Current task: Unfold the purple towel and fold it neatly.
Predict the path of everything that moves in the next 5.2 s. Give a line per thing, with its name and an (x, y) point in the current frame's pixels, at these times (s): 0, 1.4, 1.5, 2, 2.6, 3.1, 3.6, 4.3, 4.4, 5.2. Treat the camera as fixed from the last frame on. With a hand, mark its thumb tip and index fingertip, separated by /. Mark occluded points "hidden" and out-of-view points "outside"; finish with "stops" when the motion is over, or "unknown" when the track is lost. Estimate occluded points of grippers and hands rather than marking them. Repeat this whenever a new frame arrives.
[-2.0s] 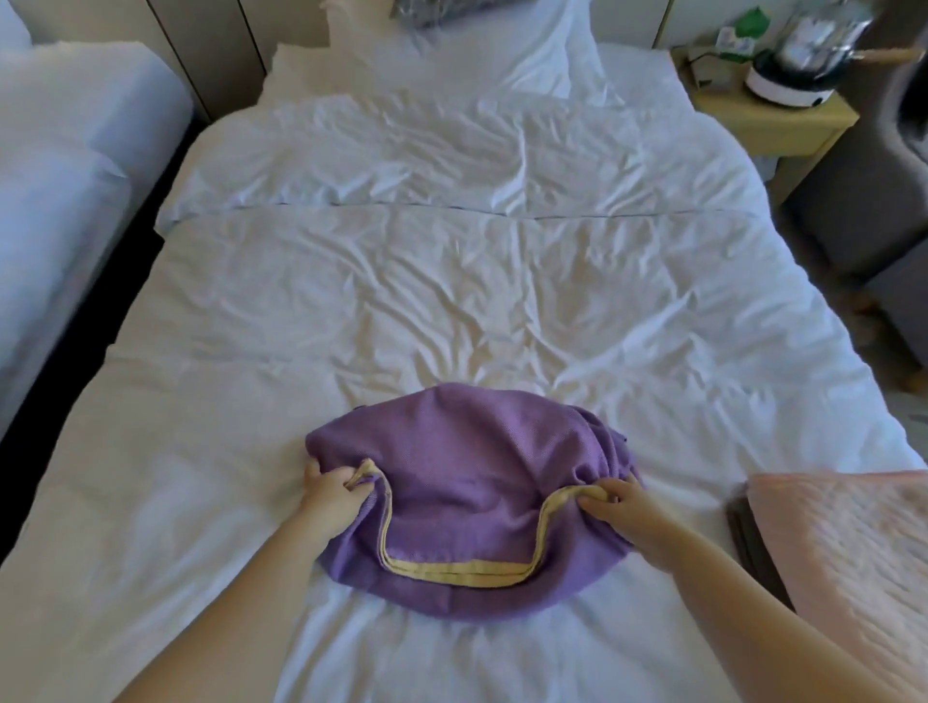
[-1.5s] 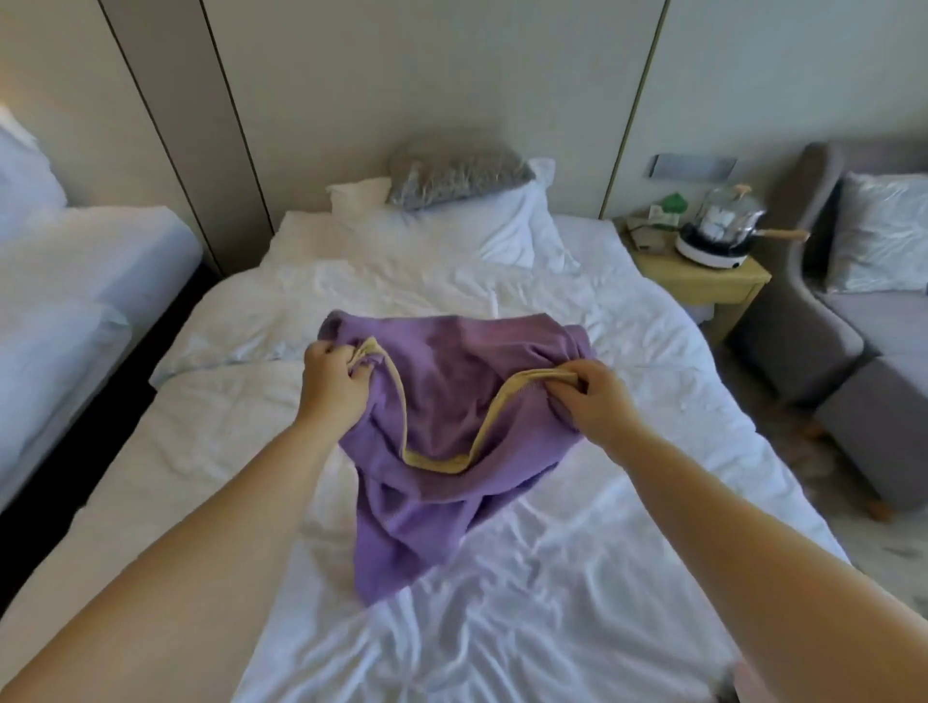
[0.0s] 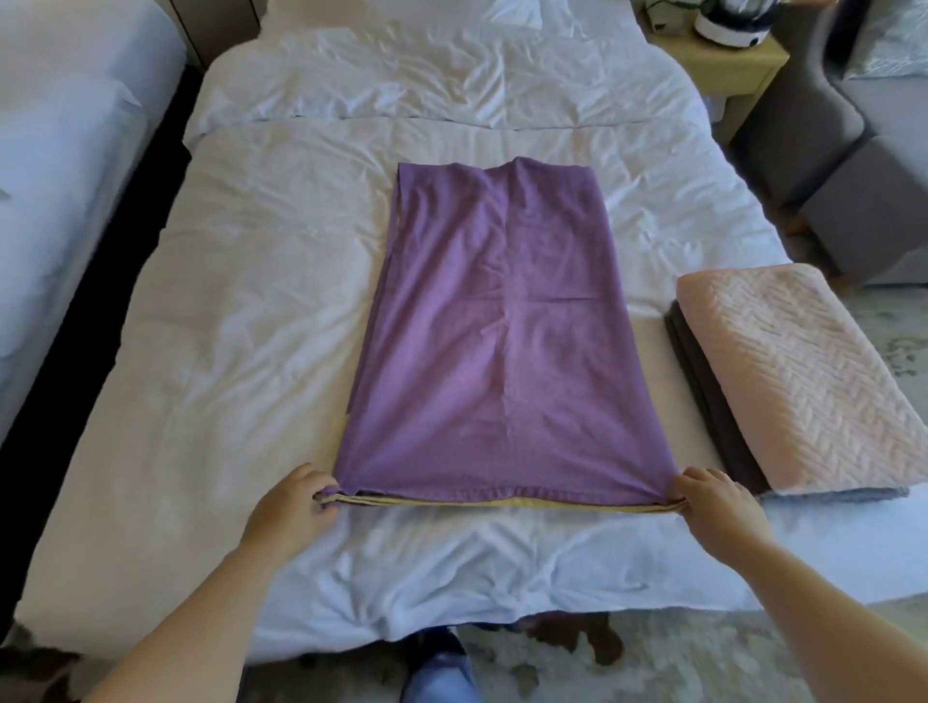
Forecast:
purple towel with yellow trim: (506, 326) (524, 417) (526, 417) (517, 421) (528, 411) (515, 406) (506, 412) (484, 401) (480, 400) (480, 410)
left hand: (331, 513)/(334, 501) (391, 359)/(373, 356) (400, 336)/(387, 338) (406, 233)/(387, 235) (448, 221)/(449, 231) (365, 197)/(362, 203) (485, 217)/(470, 220) (460, 226)/(478, 221) (473, 224)/(495, 221) (408, 219)/(409, 216)
right hand: (677, 502)/(666, 497) (550, 376)/(555, 354) (539, 358)/(546, 338) (510, 254)/(514, 237) (501, 232)/(501, 238) (507, 237)/(502, 218) (551, 227)/(559, 216) (575, 202)/(566, 192) (573, 216)/(563, 207) (585, 210)/(592, 210)

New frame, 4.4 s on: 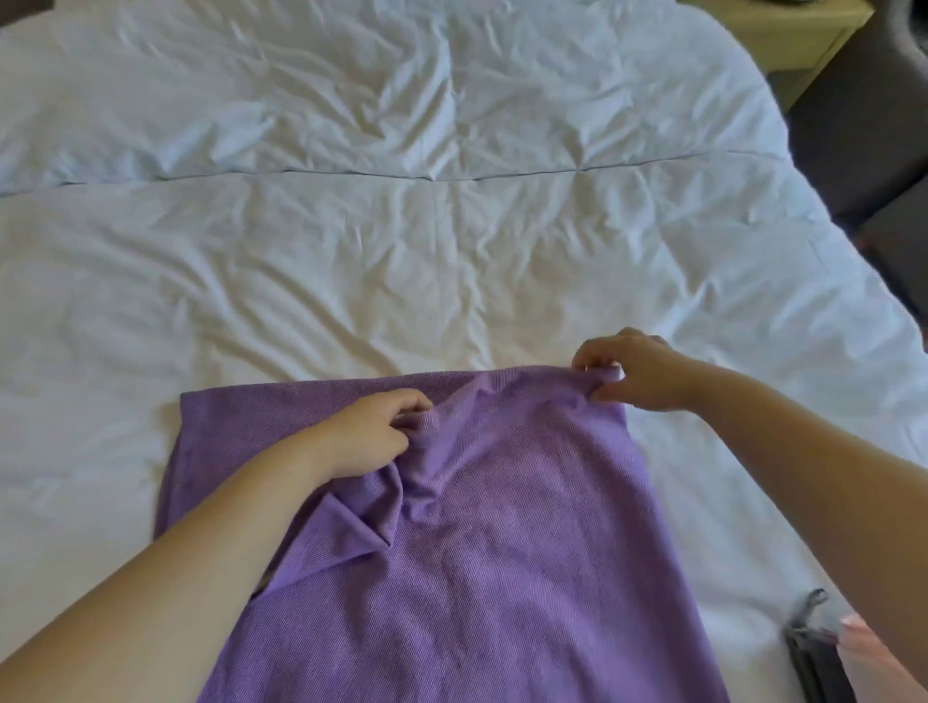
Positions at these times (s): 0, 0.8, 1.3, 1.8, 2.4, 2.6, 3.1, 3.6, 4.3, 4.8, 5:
purple towel with yellow trim: (450, 558) (449, 574) (459, 564) (449, 533) (453, 563) (453, 563) (453, 563) (453, 563) (453, 563) (453, 563) (446, 560)
left hand: (391, 439)/(435, 428) (265, 416)/(265, 416) (247, 401)/(250, 399) (207, 336)/(198, 333) (367, 392)/(370, 355) (312, 430)/(303, 386) (309, 514)/(294, 466) outside/(286, 680) outside outside outside
right hand: (590, 392)/(570, 371) (611, 369)/(622, 361) (612, 364)/(621, 362) (595, 290)/(614, 290) (481, 347)/(475, 302) (518, 397)/(527, 357) (579, 483)/(598, 438) outside/(640, 637) outside outside outside

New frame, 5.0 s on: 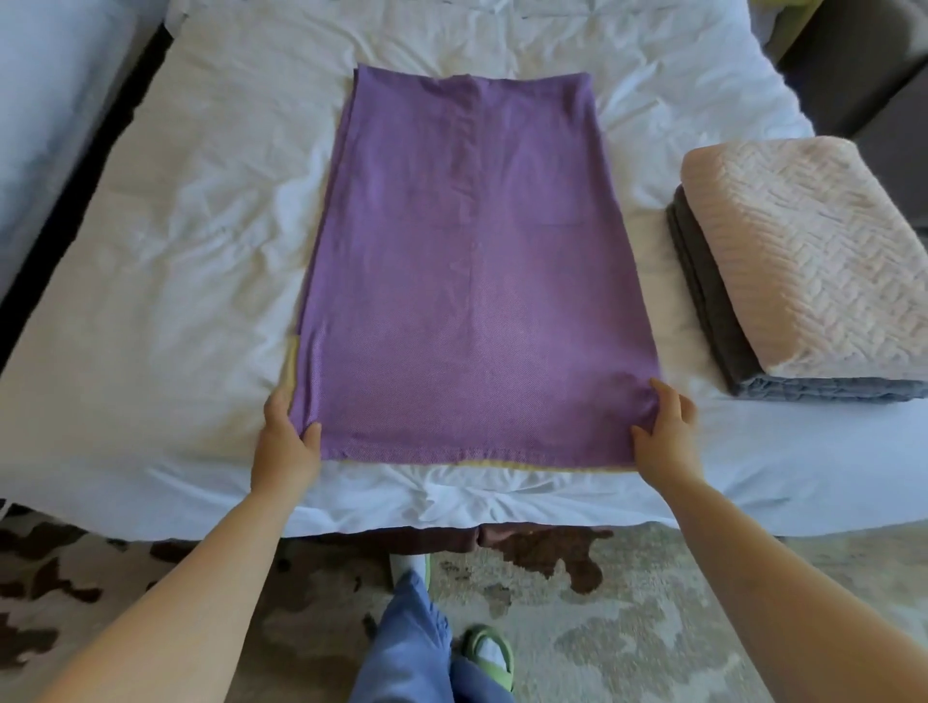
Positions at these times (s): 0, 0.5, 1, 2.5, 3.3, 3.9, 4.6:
purple towel with yellow trim: (476, 268) (474, 235) (479, 239) (479, 216) (476, 179) (471, 168) (471, 168)
left hand: (316, 420)/(285, 385) (227, 271)/(243, 258) (301, 80)/(291, 58) (440, 78)/(439, 68) (452, 81)/(445, 75) (486, 107)/(491, 96) (398, 90)/(381, 77)
right hand: (639, 429)/(650, 385) (711, 300)/(695, 287) (656, 93)/(659, 73) (542, 85)/(545, 75) (522, 79)/(525, 77) (509, 80)/(513, 70) (544, 109)/(563, 102)

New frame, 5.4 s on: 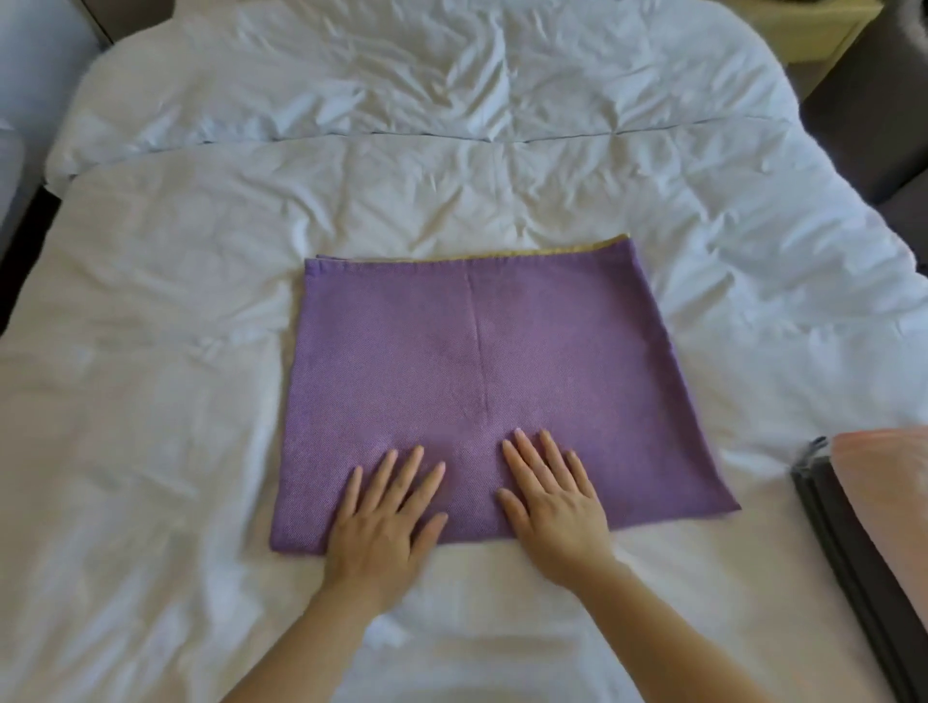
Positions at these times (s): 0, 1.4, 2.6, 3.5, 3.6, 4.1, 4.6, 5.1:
purple towel with yellow trim: (486, 394) (567, 384) (579, 397) (579, 403) (577, 402) (580, 409) (588, 395) (591, 448)
left hand: (439, 510)/(433, 465) (666, 484)/(670, 462) (555, 449)/(531, 411) (541, 314)/(522, 276) (548, 313)/(529, 272) (544, 351)/(503, 311) (513, 447)/(521, 473) (544, 537)/(534, 566)
right hand: (503, 488)/(510, 442) (737, 499)/(727, 491) (679, 404)/(687, 385) (591, 260)/(607, 258) (618, 249)/(635, 237) (640, 306)/(656, 308) (690, 442)/(707, 454) (715, 531)/(724, 529)

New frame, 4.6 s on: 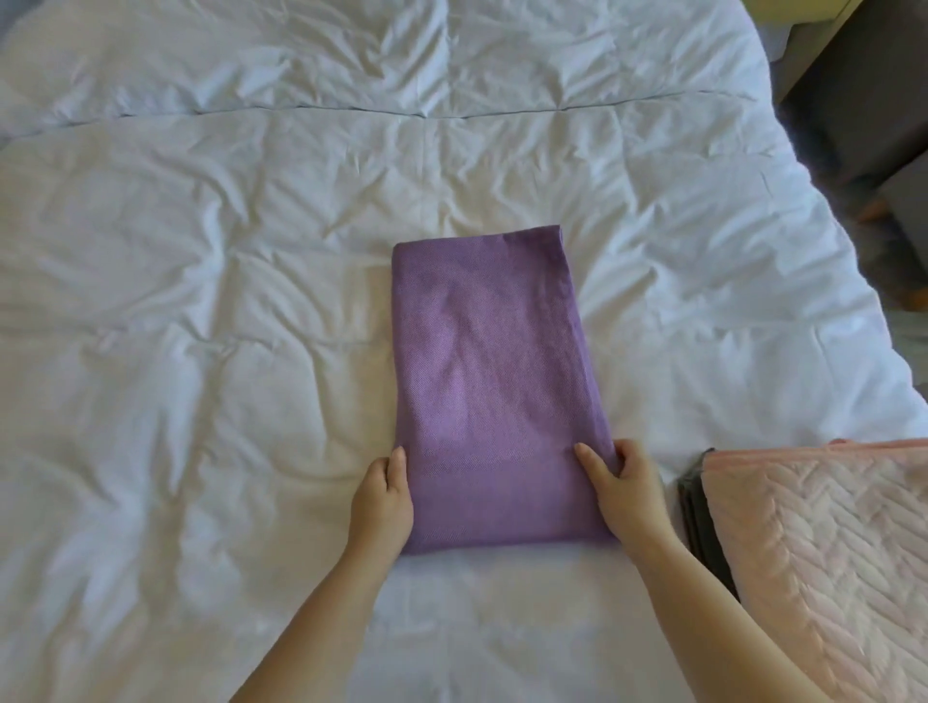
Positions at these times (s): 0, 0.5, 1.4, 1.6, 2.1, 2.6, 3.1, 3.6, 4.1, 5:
purple towel with yellow trim: (496, 391) (492, 458) outside outside outside outside outside outside outside outside
left hand: (396, 447)/(408, 472) (413, 538)/(400, 564) outside outside unknown
right hand: (577, 446)/(595, 459) (586, 537)/(599, 535) outside outside unknown

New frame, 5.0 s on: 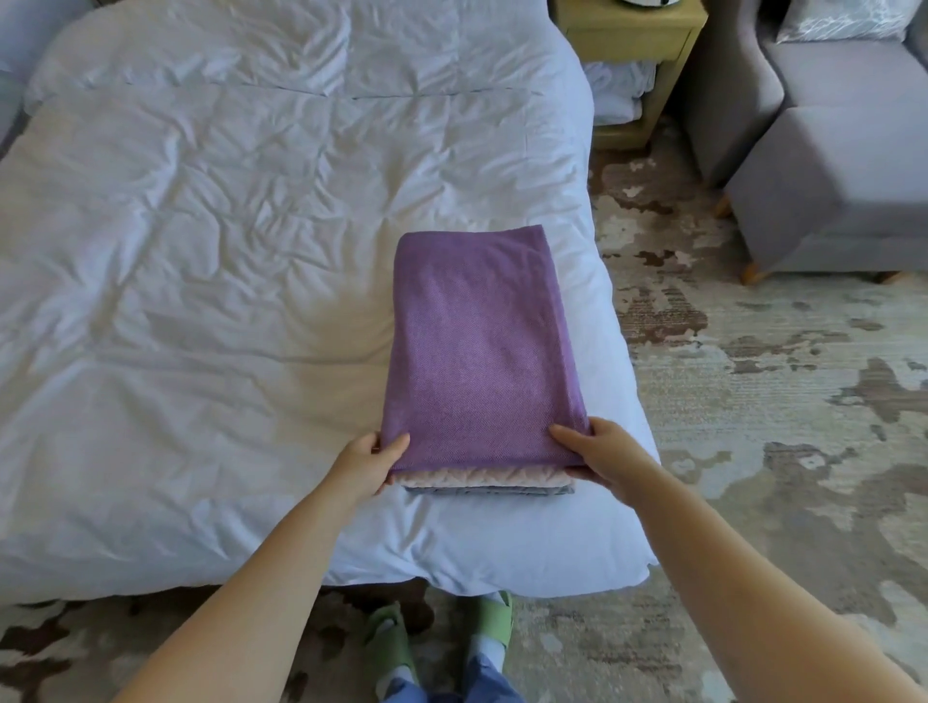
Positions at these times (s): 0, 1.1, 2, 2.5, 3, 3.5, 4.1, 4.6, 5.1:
purple towel with yellow trim: (480, 351) (491, 382) (499, 366) (492, 376) (496, 384) (500, 393) (511, 398) (496, 403) (496, 403)
left hand: (408, 433)/(404, 451) (420, 264)/(414, 262) (431, 341)/(421, 335) (413, 409)/(403, 421) (433, 327)/(415, 331) (424, 241)/(413, 246) (482, 283)/(484, 253) (469, 277)/(463, 248) (474, 331)/(476, 297)
right hand: (550, 427)/(554, 434) (530, 270)/(539, 238) (551, 348)/(550, 347) (561, 401)/(564, 404) (551, 328)/(561, 341) (545, 238)/(552, 258) (557, 232)/(559, 259) (512, 274)/(531, 252) (531, 348)/(557, 320)

